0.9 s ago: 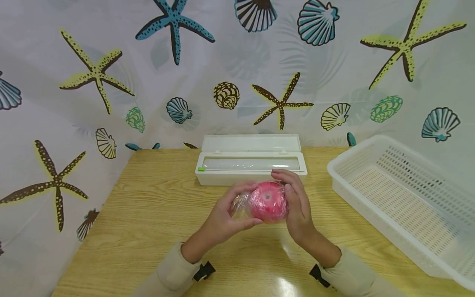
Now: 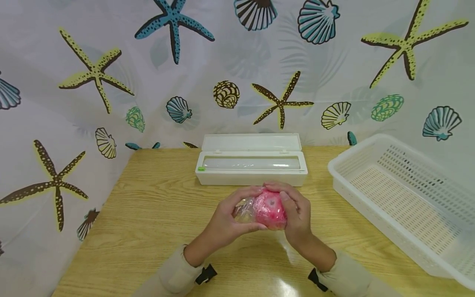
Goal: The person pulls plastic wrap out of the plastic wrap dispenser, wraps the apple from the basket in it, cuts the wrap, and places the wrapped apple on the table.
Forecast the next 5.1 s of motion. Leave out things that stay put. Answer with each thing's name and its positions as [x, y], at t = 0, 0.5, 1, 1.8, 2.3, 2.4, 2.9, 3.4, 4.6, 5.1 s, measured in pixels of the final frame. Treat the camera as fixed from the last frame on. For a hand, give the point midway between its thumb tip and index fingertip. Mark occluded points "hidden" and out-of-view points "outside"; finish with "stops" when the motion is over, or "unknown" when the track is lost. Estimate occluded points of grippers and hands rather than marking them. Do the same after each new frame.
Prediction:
red apple in plastic wrap: [269, 209] [269, 207] [268, 202] [256, 209] [257, 216] [257, 217] [256, 216] [256, 209] [250, 196] [252, 196]
left hand: [263, 209] [262, 207] [260, 196] [244, 182] [246, 190] [247, 193] [250, 194] [253, 189] stops
right hand: [275, 190] [276, 187] [272, 186] [260, 197] [262, 202] [262, 201] [263, 192] [262, 186] [254, 189] [255, 194]

